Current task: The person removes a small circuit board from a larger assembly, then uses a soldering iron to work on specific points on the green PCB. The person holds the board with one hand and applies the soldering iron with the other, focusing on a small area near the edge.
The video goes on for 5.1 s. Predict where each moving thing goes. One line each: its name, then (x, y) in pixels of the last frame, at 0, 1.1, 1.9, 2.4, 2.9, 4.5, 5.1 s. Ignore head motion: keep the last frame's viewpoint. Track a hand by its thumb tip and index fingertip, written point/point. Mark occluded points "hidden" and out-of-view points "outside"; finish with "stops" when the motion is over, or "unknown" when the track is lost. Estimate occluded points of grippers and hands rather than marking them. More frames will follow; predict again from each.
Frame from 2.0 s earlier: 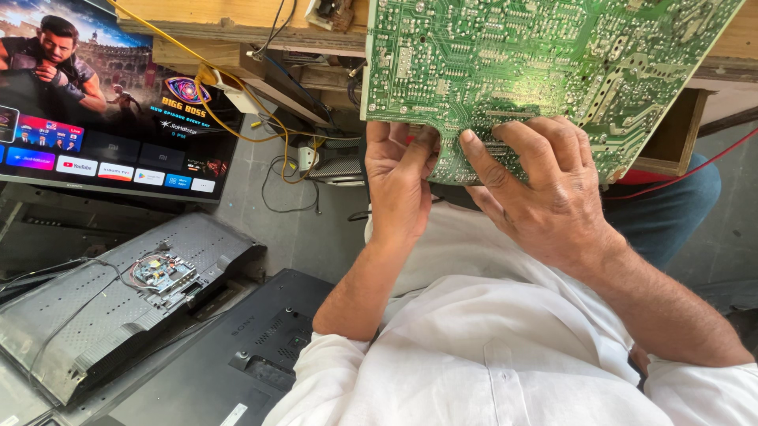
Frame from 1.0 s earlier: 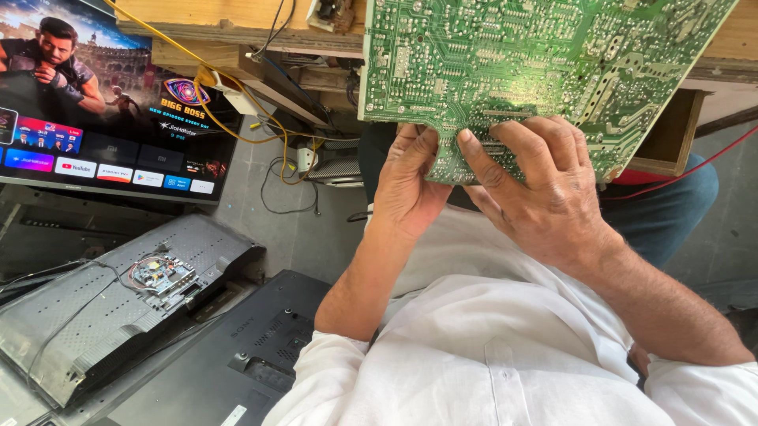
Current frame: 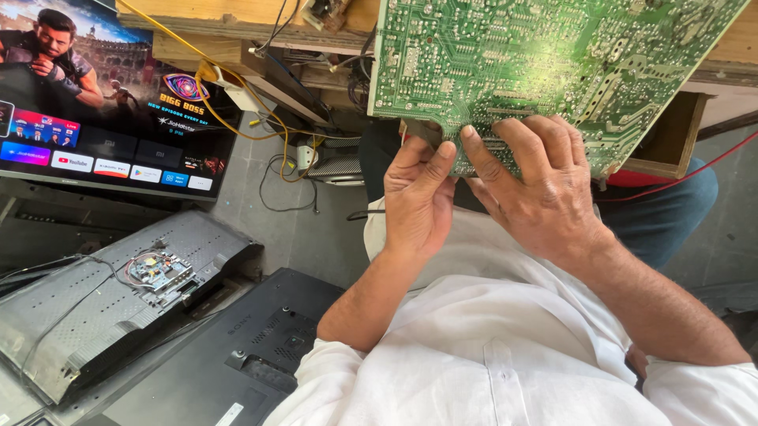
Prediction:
large green circuit board: (539, 63) (550, 64) (590, 0) outside outside outside (522, 25)
left hand: (446, 150)/(446, 127) (451, 157)/(452, 151) (496, 139)/(497, 120) (535, 112)/(540, 96) (574, 120)/(581, 93) (509, 97)/(510, 94) (417, 132)/(419, 114)
right hand: (474, 184)/(465, 136) (481, 176)/(488, 140) (509, 111)/(511, 104) outside outside unknown

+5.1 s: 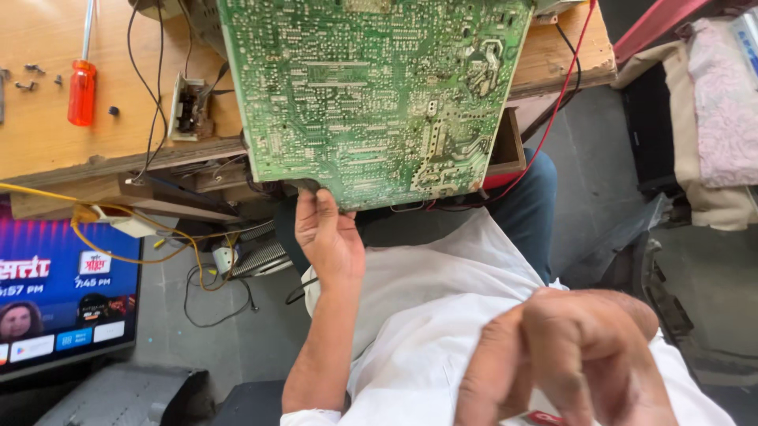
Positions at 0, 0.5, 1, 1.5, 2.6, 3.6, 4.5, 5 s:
large green circuit board: (373, 89) (352, 104) (362, 101) (389, 114) (359, 104) (427, 93) (416, 24) (448, 59)
small red and white solder box: (545, 418) hidden hidden hidden (542, 82) hidden hidden hidden
left hand: (323, 197)/(320, 182) (305, 210)/(302, 192) (314, 208)/(313, 194) (336, 201)/(329, 180) (317, 210)/(314, 196) (367, 207)/(359, 197) (436, 150)/(429, 139) (465, 165)/(445, 140)
right hand: outside/(559, 404) (714, 360)/(654, 352) (670, 330)/(632, 335) (653, 327)/(636, 376) (554, 60)/(547, 52) (584, 130)/(573, 136) unknown

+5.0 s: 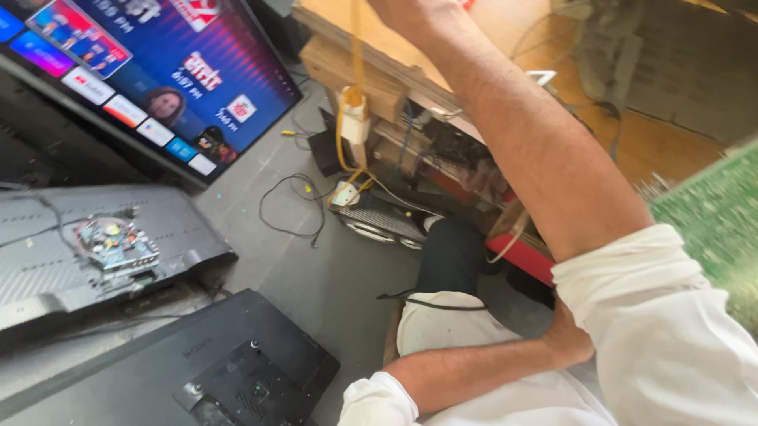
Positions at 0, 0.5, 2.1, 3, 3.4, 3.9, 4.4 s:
large green circuit board: (717, 225) (664, 242) (625, 246) (622, 209) stops
yellow soldering iron: hidden outside hidden (751, 414) (755, 417) outside outside
left hand: (638, 313)/(637, 277) (596, 250)/(602, 237) (538, 268)/(531, 256) (524, 278)/(521, 271) (527, 284)/(523, 273) stops

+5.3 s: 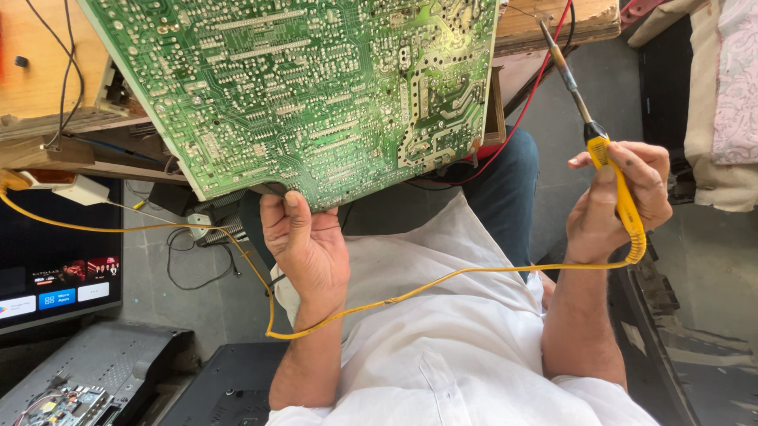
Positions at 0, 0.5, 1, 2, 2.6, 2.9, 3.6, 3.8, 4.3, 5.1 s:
large green circuit board: (314, 71) (315, 71) (316, 72) (364, 93) (376, 93) stops
yellow soldering iron: (593, 133) (590, 128) (594, 128) (581, 176) (470, 210) (464, 210) (456, 224) (456, 225) (455, 220) (456, 217)
left hand: (293, 198)/(288, 193) (294, 200)/(290, 191) (296, 200)/(292, 195) (329, 191)/(314, 182) (339, 186)/(329, 176) (341, 186)/(331, 178) (341, 185)/(330, 173) stops
right hand: (607, 161)/(611, 150) (602, 154)/(608, 139) (606, 153)/(613, 140) (616, 208)/(605, 183) (510, 230)/(493, 200) (503, 234)/(488, 205) (480, 252)/(474, 222) (484, 253)/(474, 223) (491, 247)/(477, 216) (496, 239)/(478, 211)

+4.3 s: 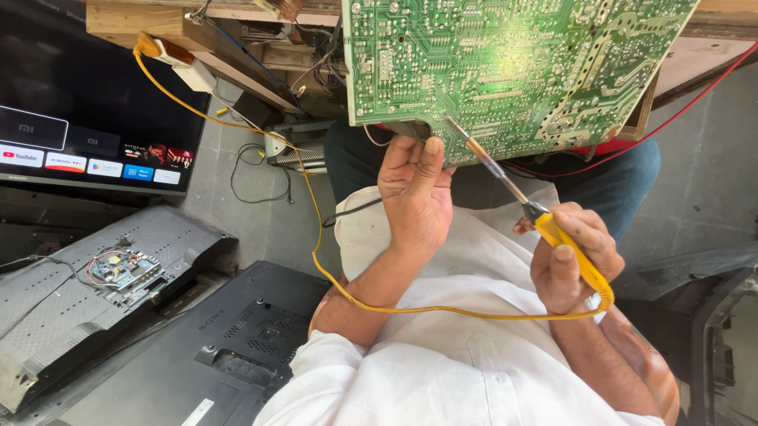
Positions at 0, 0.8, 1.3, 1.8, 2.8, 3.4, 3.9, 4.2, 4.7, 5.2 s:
large green circuit board: (506, 59) (505, 58) (505, 57) (504, 57) (501, 59) (462, 59) (459, 64) (481, 65) (491, 59) (493, 62)
yellow soldering iron: (537, 213) (538, 211) (538, 209) (538, 206) (643, 201) (667, 148) (658, 129) (666, 124) (674, 118) (674, 120)
left hand: (433, 148)/(426, 129) (432, 146)/(426, 127) (432, 146)/(426, 127) (430, 144)/(424, 129) (428, 143)/(422, 131) (405, 150)/(399, 136) (404, 150)/(398, 142) (420, 148)/(412, 130) (413, 154)/(408, 127) (417, 259)/(425, 240)
right hand: (566, 251)/(562, 217) (572, 245)/(564, 212) (573, 241)/(561, 208) (573, 239)/(564, 204) (643, 259)/(670, 216) (535, 158)/(640, 147) (497, 155)/(634, 134) (509, 155)/(643, 130) (515, 154)/(652, 128) (515, 160)/(645, 135)

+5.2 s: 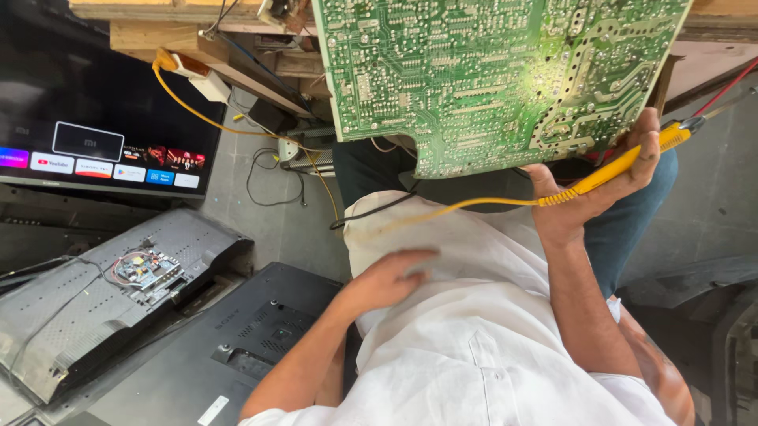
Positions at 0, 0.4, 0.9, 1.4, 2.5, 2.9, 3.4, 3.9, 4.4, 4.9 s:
large green circuit board: (497, 69) (499, 68) (505, 71) (461, 66) (421, 40) (423, 42) (493, 71) (505, 67) stops
yellow soldering iron: (687, 127) (699, 128) (704, 126) (709, 148) (702, 162) (704, 161) (629, 222) (546, 233) (541, 229) (536, 227)
left hand: (424, 264)/(432, 246) (389, 171)/(379, 136) (428, 163)/(430, 152) (402, 172)/(403, 160) (384, 174)/(386, 165) (385, 176)/(387, 164) (424, 169)/(427, 156) (437, 164)/(445, 153) stops
right hand: (521, 167)/(656, 142) (527, 168)/(663, 147) (531, 170)/(668, 145) (638, 206)/(706, 163) (719, 215)/(723, 174) (719, 214)/(721, 174) (683, 262)/(660, 228) (572, 274)/(573, 237) (566, 268)/(567, 232) (570, 264)/(564, 227)

